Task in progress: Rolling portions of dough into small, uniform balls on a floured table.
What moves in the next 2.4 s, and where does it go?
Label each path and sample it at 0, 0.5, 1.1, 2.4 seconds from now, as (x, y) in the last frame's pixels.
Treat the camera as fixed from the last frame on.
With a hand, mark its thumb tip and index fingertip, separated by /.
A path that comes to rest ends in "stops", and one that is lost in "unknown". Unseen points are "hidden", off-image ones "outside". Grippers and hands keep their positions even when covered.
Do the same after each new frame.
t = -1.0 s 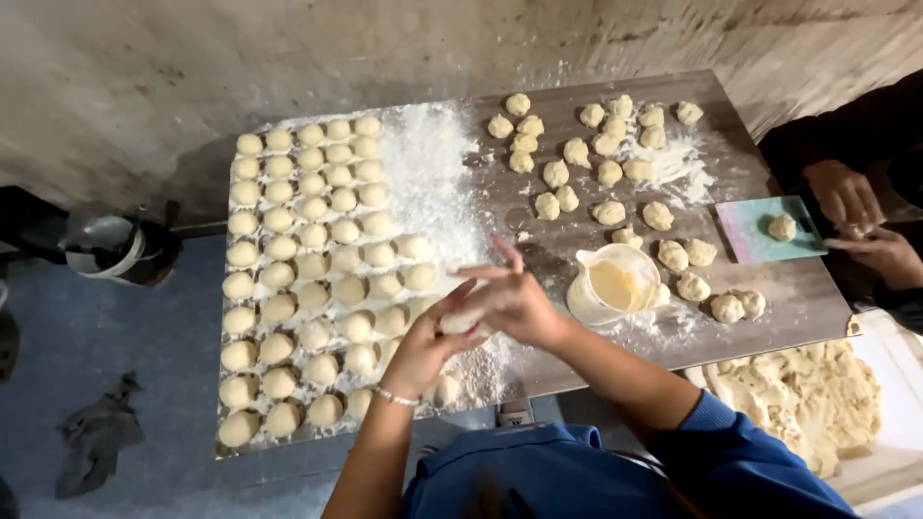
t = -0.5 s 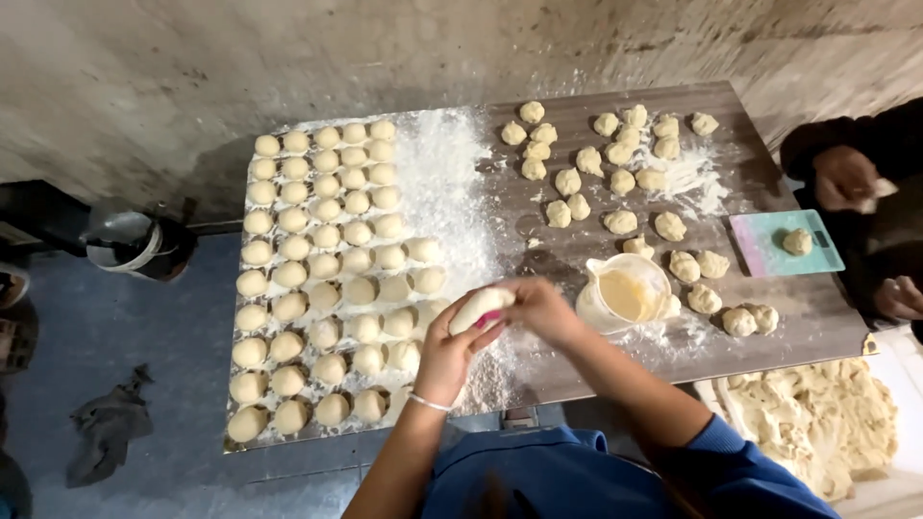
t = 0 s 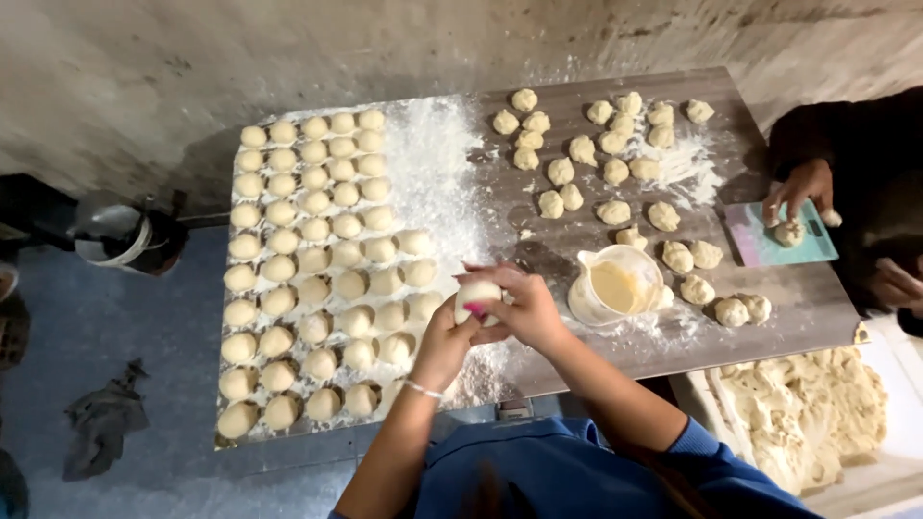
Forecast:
small pale dough ball: (477, 300) hidden hidden (461, 352)
left hand: (484, 312)/(489, 294) (464, 292)/(493, 269) (427, 260)/(479, 259) (403, 307)/(455, 280)
right hand: (481, 309)/(469, 286) (470, 292)/(458, 250) (436, 389)/(412, 345) (447, 355)/(439, 316)

